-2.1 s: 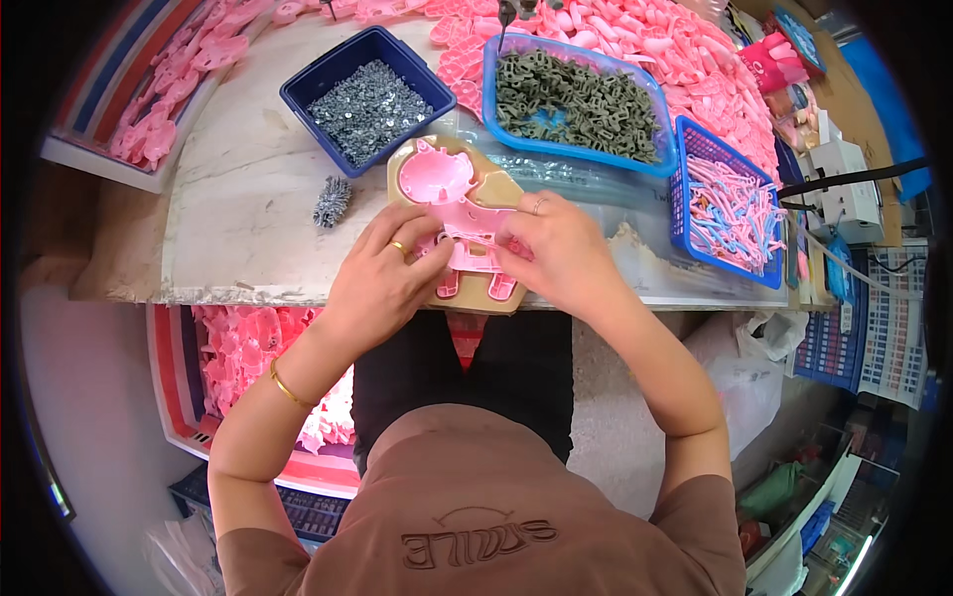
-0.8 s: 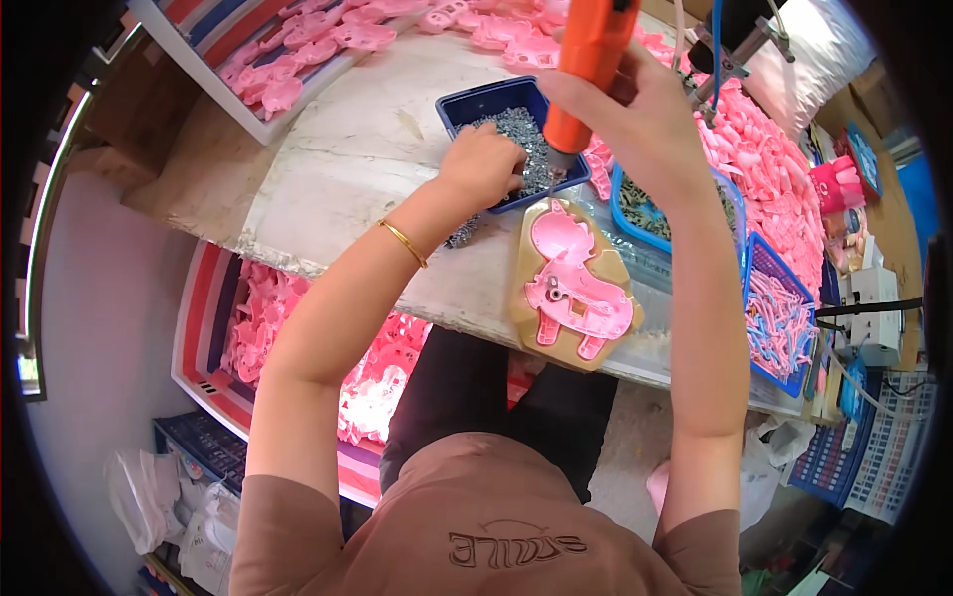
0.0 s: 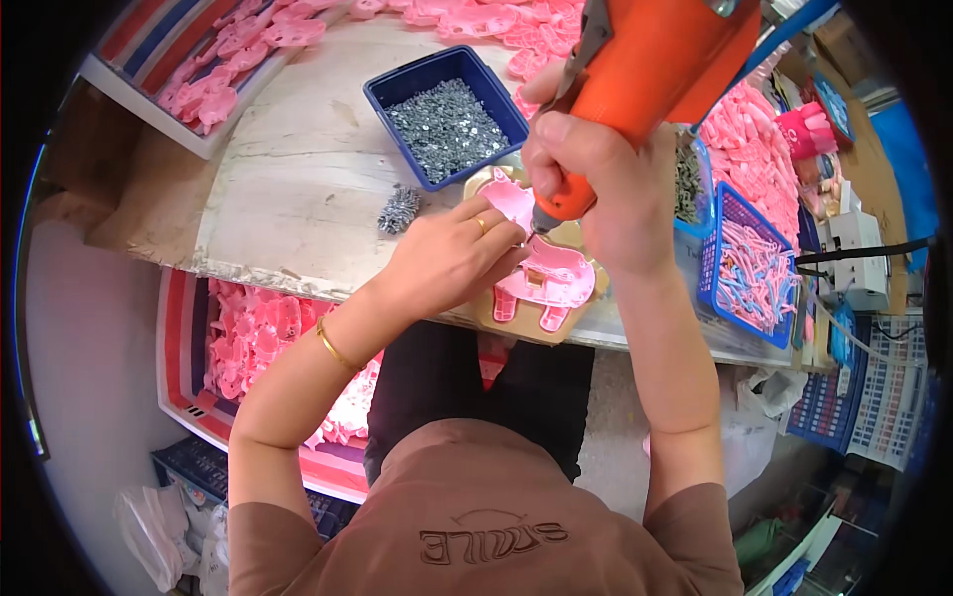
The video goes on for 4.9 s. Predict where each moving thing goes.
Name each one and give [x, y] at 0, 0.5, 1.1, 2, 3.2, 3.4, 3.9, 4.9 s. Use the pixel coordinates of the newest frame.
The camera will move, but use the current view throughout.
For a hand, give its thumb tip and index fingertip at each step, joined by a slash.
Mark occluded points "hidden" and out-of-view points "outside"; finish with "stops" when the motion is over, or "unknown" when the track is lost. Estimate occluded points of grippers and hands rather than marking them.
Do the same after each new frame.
orange electric screwdriver: [640, 74] [636, 102] [674, 158] [617, 45] hidden hidden outside outside
black pneumatic tool with blue hose: [593, 64] [593, 64] [593, 64] [593, 64] [643, 141] [637, 123] [688, 27] outside
pink toy body shell: [536, 256] [529, 257] [525, 254] [528, 250] [531, 260] [530, 256] [509, 265] hidden
left hand: [519, 251]/[507, 241] [536, 278]/[525, 263] [543, 305]/[552, 268] [532, 299]/[528, 241] [522, 302]/[512, 240] [517, 302]/[513, 241] [497, 316]/[495, 300] [530, 345]/[551, 314]
right hand: [535, 126]/[523, 99] [546, 182]/[530, 140] [598, 205]/[595, 177] [614, 123]/[603, 63] [603, 79]/[638, 16] [579, 95]/[637, 36] unknown

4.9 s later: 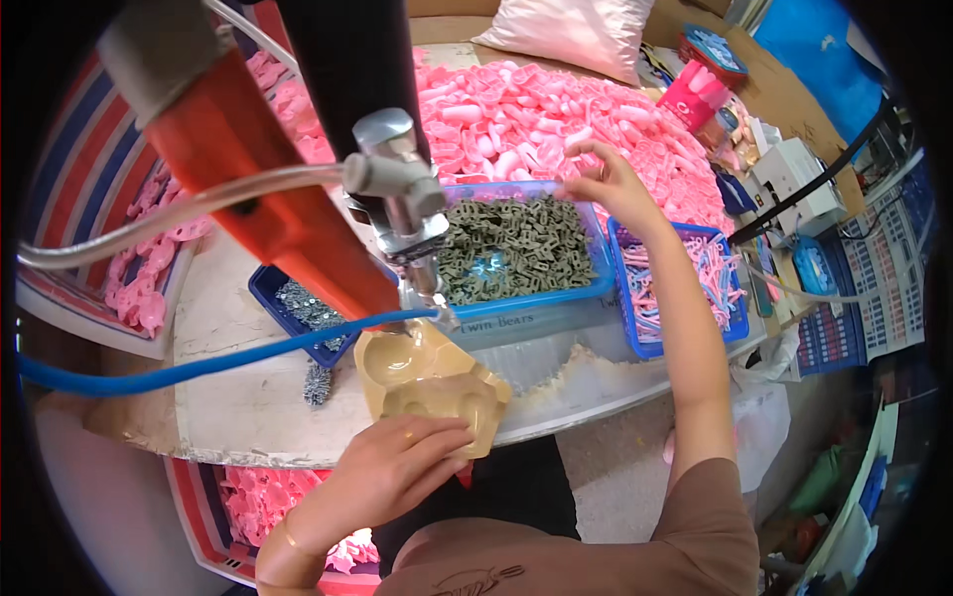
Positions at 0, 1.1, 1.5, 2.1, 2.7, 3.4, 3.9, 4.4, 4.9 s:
pink toy leg piece: hidden [457, 415] [471, 408] [471, 405] [473, 407] [465, 433] stops
pink toy leg piece: hidden [486, 146] [510, 224] [561, 324] [520, 349] [466, 403] [465, 400] [428, 421] [416, 435]
left hand: [453, 470]/[461, 440] [465, 453]/[465, 435] [479, 449]/[480, 435] [475, 448]/[476, 429] [474, 452]/[477, 432] [444, 405]/[437, 385] [435, 408]/[433, 379] [286, 345]/[301, 335] [281, 304]/[289, 299]
right hand: [567, 179]/[567, 157] [494, 140]/[488, 144] [528, 212]/[507, 222] [584, 315]/[572, 328] [542, 332]/[538, 350] [489, 392]/[485, 401] [493, 385]/[487, 396] [437, 412]/[409, 408] [259, 515]/[247, 504]

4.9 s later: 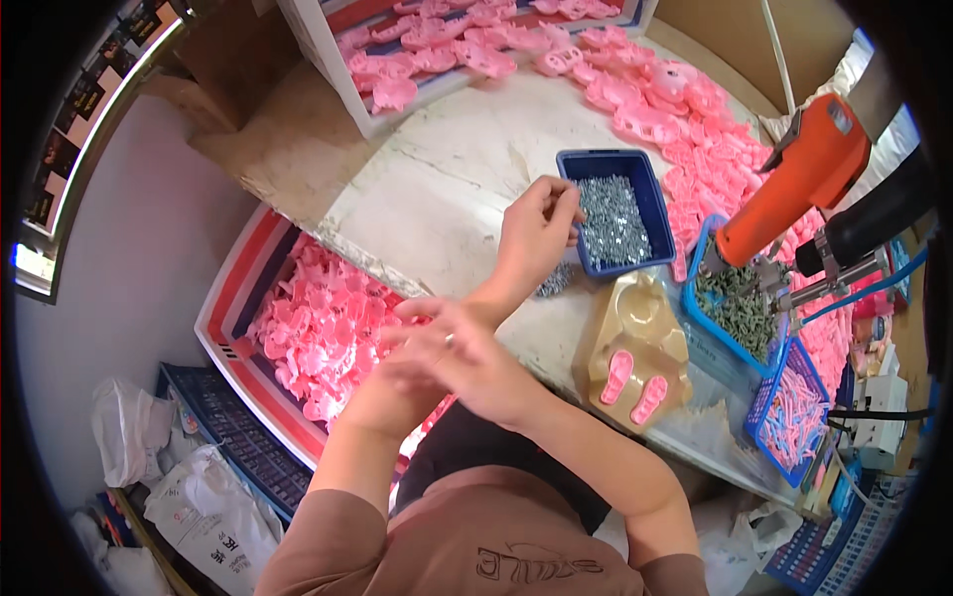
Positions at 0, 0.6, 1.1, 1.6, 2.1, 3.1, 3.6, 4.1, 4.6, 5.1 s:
pink toy body shell: hidden [397, 80] [653, 304] [631, 347] [625, 347] [619, 345] [614, 344] [613, 344] [605, 329] [605, 329]
small dark green clip: hidden hidden hidden hidden hidden hidden hidden [720, 295] [681, 358] [676, 364]
left hand: [573, 190]/[575, 192] [395, 112]/[395, 95] [561, 292]/[557, 216] [604, 395]/[636, 325] [614, 385]/[649, 332] [617, 385]/[649, 340] [613, 383]/[645, 339] [619, 387]/[648, 336] [677, 371]/[683, 351] [678, 353]/[678, 350]
right hand: [411, 347]/[393, 326] [542, 331]/[539, 322] [657, 361]/[664, 328] [643, 407]/[666, 354] [650, 409]/[671, 360] [645, 403]/[667, 361] [669, 381]/[681, 354] [719, 296]/[720, 298] [727, 371]/[720, 366] [768, 401]/[771, 400]

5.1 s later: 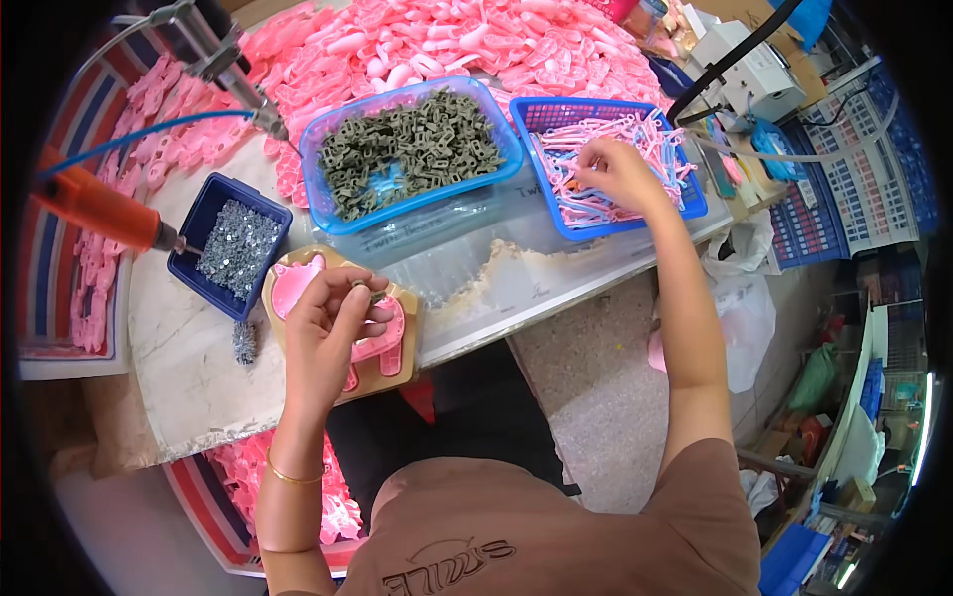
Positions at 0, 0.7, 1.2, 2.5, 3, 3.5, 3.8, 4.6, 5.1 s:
orange electric screwdriver: [89, 201] [89, 201] [89, 201] [89, 201] [89, 201] [89, 201] [106, 182] [156, 136] [167, 190]
thin pink lever with ring: [575, 173] [404, 285] [406, 292] [347, 333] [355, 327] [357, 326] [348, 328] stops
small dark green clip: [372, 295] [389, 299] [391, 305] hidden hidden hidden [329, 343] stops
left hand: [359, 288]/[370, 277] [374, 286]/[384, 289] [371, 292]/[381, 296] [353, 374]/[343, 345] [356, 373]/[340, 345] [354, 371]/[339, 340] [278, 320]/[269, 306] [262, 251]/[262, 247] [300, 306]/[297, 294]
right hand: [580, 175]/[583, 171] [418, 273]/[441, 265] [428, 296]/[452, 296] [362, 334]/[357, 320] [386, 326]/[390, 317] [383, 321]/[382, 308] [172, 260]/[167, 204] [154, 177]/[171, 119] [184, 253]/[174, 204]

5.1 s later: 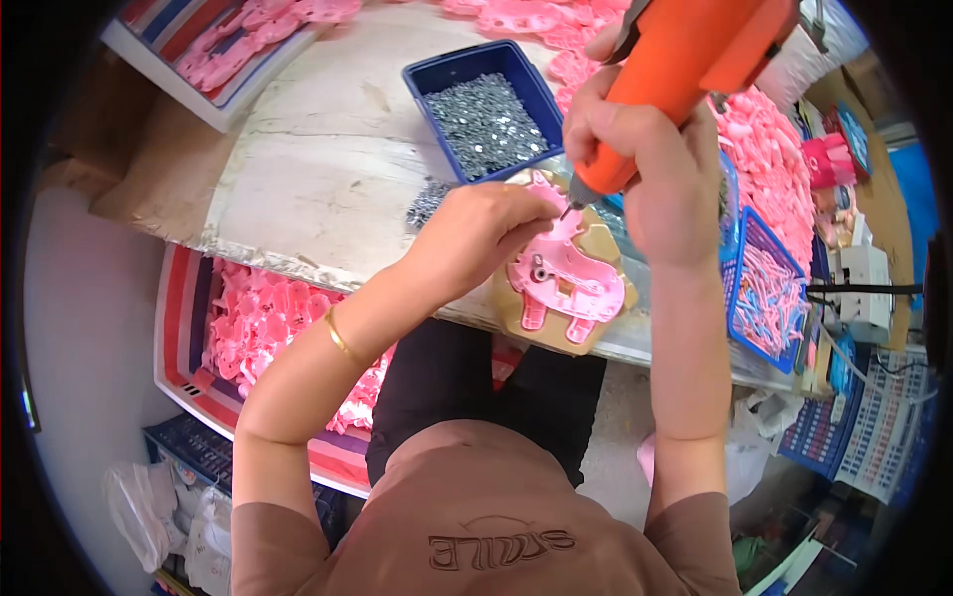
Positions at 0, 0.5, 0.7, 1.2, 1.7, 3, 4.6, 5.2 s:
orange electric screwdriver: [677, 67] [703, 119] [704, 139] [725, 186] [717, 197] hidden outside outside
black pneumatic tool with blue hose: [689, 109] [689, 109] [689, 109] [689, 109] [689, 109] [709, 156] [661, 38] [661, 38]
pink toy leg piece: hidden hidden hidden hidden hidden hidden [766, 192] [639, 308]
left hand: [544, 224]/[545, 212] [569, 278]/[551, 264] [567, 292]/[556, 271] [561, 313]/[573, 281] [563, 310]/[564, 283] [548, 314]/[557, 281] [485, 356]/[511, 311] [603, 350]/[642, 336]
right hand: [602, 105]/[591, 50] [607, 177]/[595, 116] [596, 204]/[594, 152] [646, 221]/[650, 184] [634, 226]/[643, 201] [748, 69]/outside [751, 186]/[754, 174] [745, 185]/[735, 167]

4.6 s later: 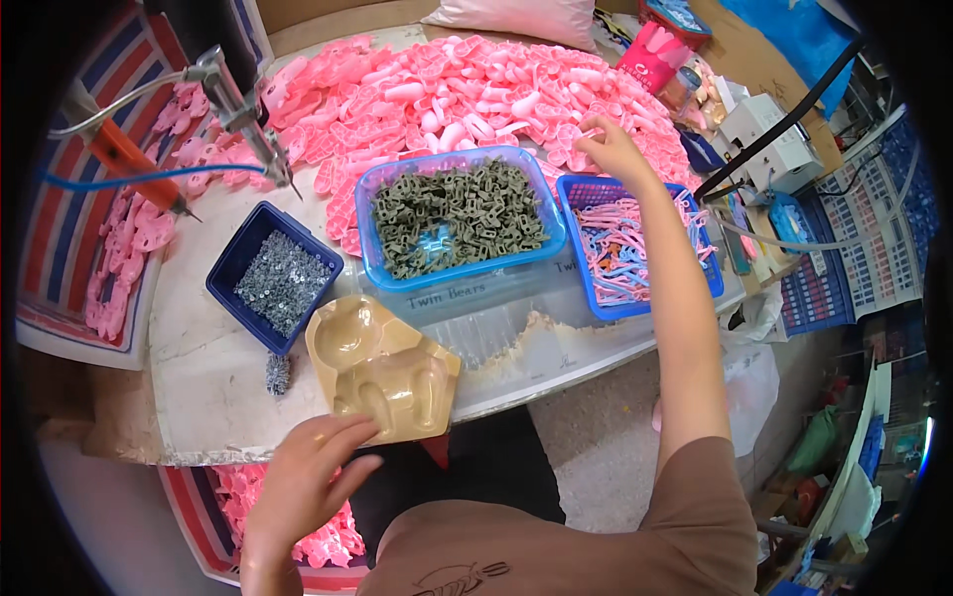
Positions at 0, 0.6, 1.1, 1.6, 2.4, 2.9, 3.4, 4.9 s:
pink toy body shell: hidden hidden hidden hidden [171, 255] [226, 386] [376, 364] [385, 366]
pink toy leg piece: [593, 137] [460, 372] [429, 385] [434, 414] [431, 400] [423, 409] stops
left hand: [361, 472]/[358, 431] [460, 419]/[477, 394] [440, 434]/[439, 406] [353, 451]/[352, 434] [201, 268]/[197, 260] [270, 416]/[257, 412] [459, 412]/[435, 392] [407, 408]/[382, 346]
right hand: [572, 143]/[573, 128] [570, 146]/[552, 135] [551, 112]/[552, 104] [378, 399]/[373, 383] [409, 370]/[407, 364] [403, 351]/[397, 344] [474, 349]/[464, 322] [430, 223]/[429, 222]

